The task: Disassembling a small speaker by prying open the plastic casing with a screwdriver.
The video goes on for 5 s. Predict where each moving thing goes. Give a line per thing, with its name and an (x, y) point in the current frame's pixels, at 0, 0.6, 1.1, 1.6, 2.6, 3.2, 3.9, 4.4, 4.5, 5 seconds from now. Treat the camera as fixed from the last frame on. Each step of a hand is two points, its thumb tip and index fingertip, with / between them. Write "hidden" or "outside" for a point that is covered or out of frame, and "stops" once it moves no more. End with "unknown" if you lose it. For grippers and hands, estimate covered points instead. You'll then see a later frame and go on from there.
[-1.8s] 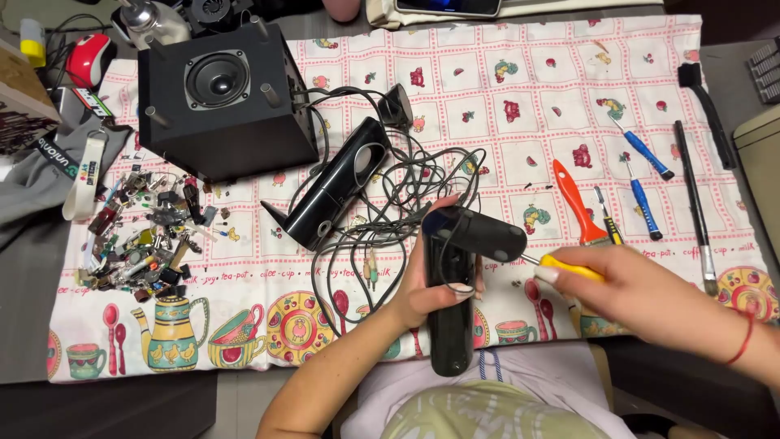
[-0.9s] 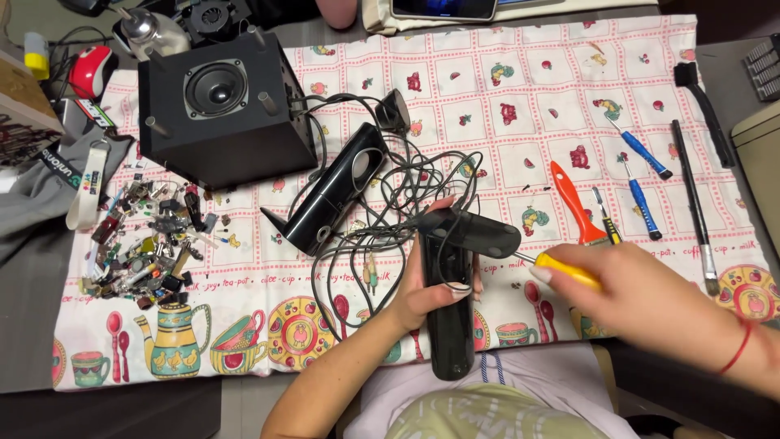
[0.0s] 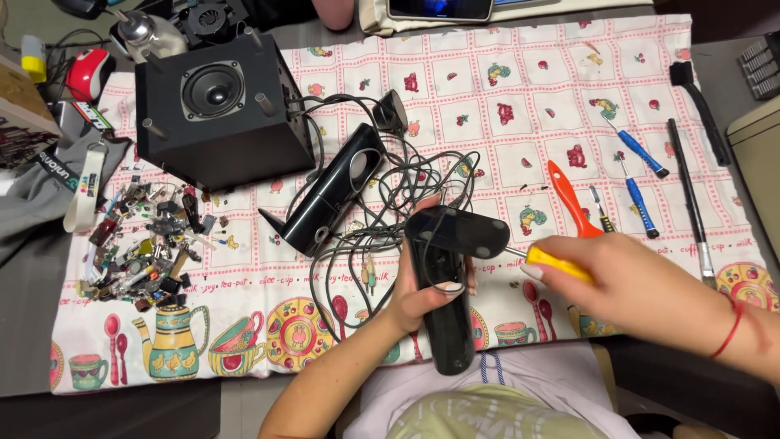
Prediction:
yellow-handled screwdriver: (546, 261) (557, 278) (547, 269) (534, 253) (534, 254) (552, 262) (555, 274) (538, 255) (547, 257) (532, 258)
left hand: (452, 291)/(436, 202) (447, 294)/(439, 201) (453, 293)/(447, 203) (449, 272)/(447, 198) (453, 274)/(444, 197) (460, 289)/(448, 203) (452, 296)/(446, 204) (454, 270)/(453, 200) (453, 274)/(451, 197) (447, 273)/(446, 196)
right hand: (536, 274)/(553, 287) (549, 270)/(519, 271) (542, 268)/(575, 301) (568, 265)/(533, 239) (536, 275)/(532, 237) (547, 279)/(563, 280) (554, 253)/(523, 302) (535, 272)/(551, 250) (545, 269)/(538, 253) (530, 280)/(543, 243)

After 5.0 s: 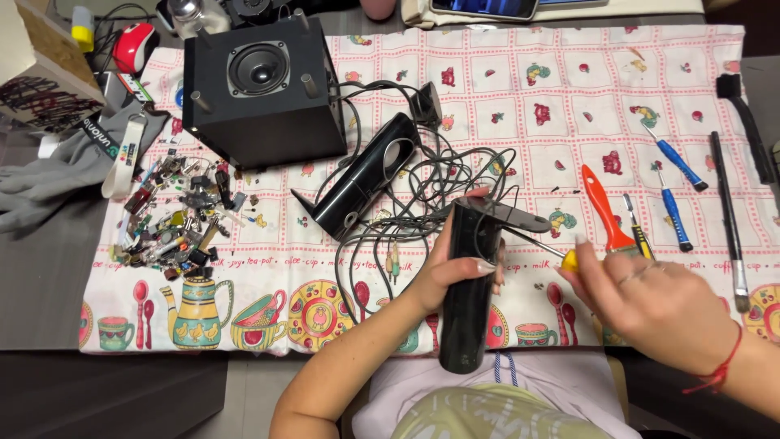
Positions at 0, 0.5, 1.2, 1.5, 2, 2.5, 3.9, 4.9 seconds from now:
black cylindrical speaker with stand: (469, 282) (469, 277) (471, 278) (473, 278) (474, 281) (472, 273) (458, 271) (452, 276)
yellow-handled screwdriver: (572, 261) (585, 273) (585, 263) (582, 274) (574, 264) (573, 273) (597, 271) (592, 289)
left hand: (484, 268)/(486, 192) (483, 282)/(483, 191) (484, 275)/(484, 190) (484, 277)/(484, 190) (488, 267)/(486, 189) (481, 274)/(482, 186) (453, 253)/(475, 181) (440, 257)/(490, 193)
right hand: (566, 283)/(584, 246) (587, 261)/(578, 290) (586, 272)/(568, 266) (577, 259)/(558, 302) (569, 282)/(581, 255) (568, 267)/(575, 309) (608, 290)/(582, 272) (592, 317)/(609, 285)

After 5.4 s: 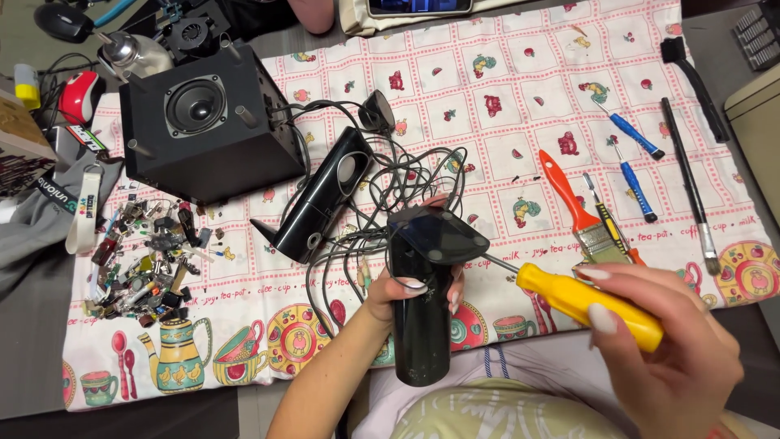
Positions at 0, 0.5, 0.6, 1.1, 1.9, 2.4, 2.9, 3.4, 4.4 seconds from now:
black cylindrical speaker with stand: (420, 291) (427, 294) (426, 294) (433, 301) (431, 292) (434, 292) (429, 292) (435, 300) (435, 293)
yellow-handled screwdriver: (546, 284) (526, 305) (523, 303) (536, 314) (540, 280) (545, 279) (535, 282) (546, 304) (550, 285)
left hand: (415, 291)/(457, 268) (425, 291)/(462, 235) (423, 291)/(460, 261) (436, 297)/(462, 211) (431, 291)/(440, 201) (442, 296)/(440, 204) (427, 291)/(436, 203) (438, 299)/(456, 210) (442, 297)/(445, 205)
right hand: (603, 306)/(601, 281) (555, 360)/(546, 350) (556, 362)/(542, 350) (585, 370)/(574, 343) (597, 350)/(597, 278) (632, 303)/(600, 279) (591, 329)/(562, 312) (590, 341)/(593, 373) (677, 310)/(606, 268)

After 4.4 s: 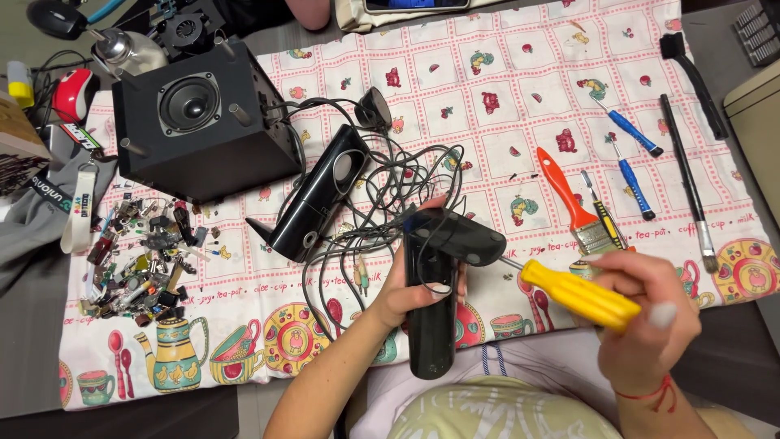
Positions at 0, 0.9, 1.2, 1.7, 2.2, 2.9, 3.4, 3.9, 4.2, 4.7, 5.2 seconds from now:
black cylindrical speaker with stand: (431, 289) (432, 297) (430, 294) (426, 289) (421, 286) (422, 289) (406, 295) (413, 295) (429, 291) (434, 292) (436, 294)
yellow-handled screwdriver: (547, 280) (552, 297) (539, 310) (535, 282) (530, 263) (551, 276) (576, 283) (554, 297) (549, 299) (559, 296) (565, 294)
left hand: (439, 293)/(442, 200) (435, 298)/(456, 206) (435, 294)/(459, 209) (430, 281)/(436, 196) (420, 272)/(449, 244) (422, 278)/(445, 207) (390, 277)/(438, 209) (405, 284)/(451, 205) (436, 293)/(455, 203) (448, 291)/(465, 206) (454, 298)/(468, 210)
right hand: (675, 305)/(603, 264) (630, 390)/(595, 370) (662, 416)/(603, 389) (586, 305)/(564, 278) (556, 304)/(574, 275) (605, 285)/(614, 280) (655, 298)/(654, 286) (613, 319)/(626, 305) (572, 322)/(579, 299) (576, 318)/(567, 295) (584, 292)/(559, 330)

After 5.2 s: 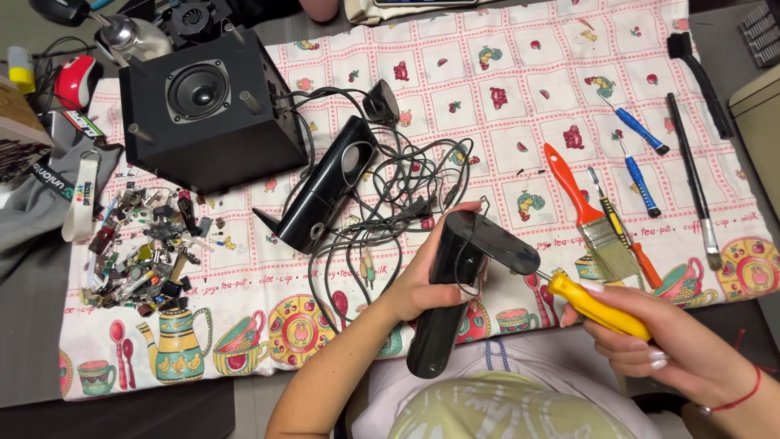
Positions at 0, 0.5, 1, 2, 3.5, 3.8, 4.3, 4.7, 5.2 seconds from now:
yellow-handled screwdriver: (572, 293) (565, 267) (546, 271) (552, 258) (533, 257) (550, 262) (556, 257) (548, 245) (537, 249)
left hand: (465, 294)/(479, 207) (461, 283)/(464, 200) (458, 268)/(464, 199) (464, 272)/(462, 202) (449, 261)/(459, 195) (447, 276)/(444, 190) (459, 273)/(456, 195) (452, 265)/(441, 188) (452, 268)/(440, 190)
right hand: (592, 291)/(566, 328) (578, 289)/(569, 264) (544, 333)/(555, 256) (567, 266)/(546, 235) (542, 273)/(544, 244) (546, 255)/(548, 277) (544, 274)/(576, 276) (543, 255)/(539, 236) (536, 270)/(552, 242)

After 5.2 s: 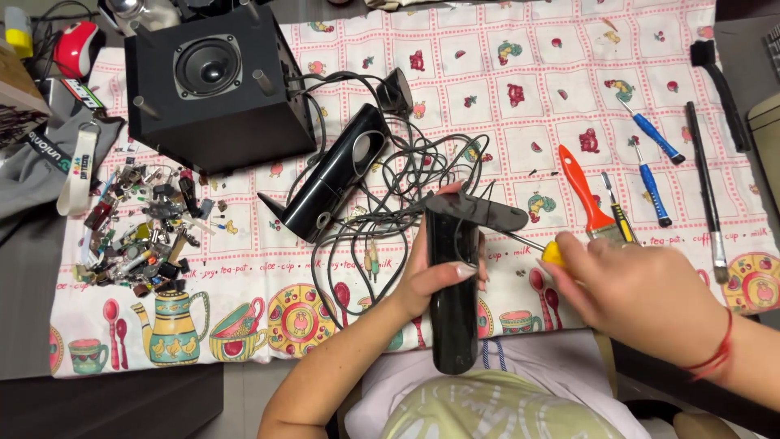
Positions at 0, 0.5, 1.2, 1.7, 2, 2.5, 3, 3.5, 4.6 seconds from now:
yellow-handled screwdriver: (553, 254) (561, 264) (566, 267) (544, 260) (560, 263) (544, 262) (561, 271) (560, 259) (563, 257)
left hand: (468, 268)/(458, 186) (461, 282)/(448, 184) (457, 279)/(454, 183) (460, 267)/(460, 187) (452, 277)/(453, 183) (460, 269)/(462, 188) (454, 278)/(455, 184) (458, 271)/(457, 182) (456, 268)/(456, 183)
right hand: (551, 275)/(570, 247) (553, 251)/(532, 295) (566, 249)/(532, 301) (545, 273)/(557, 236) (559, 256)/(535, 289) (593, 257)/(565, 235) (549, 259)/(534, 308) (552, 276)/(534, 265) (568, 244)/(583, 296)

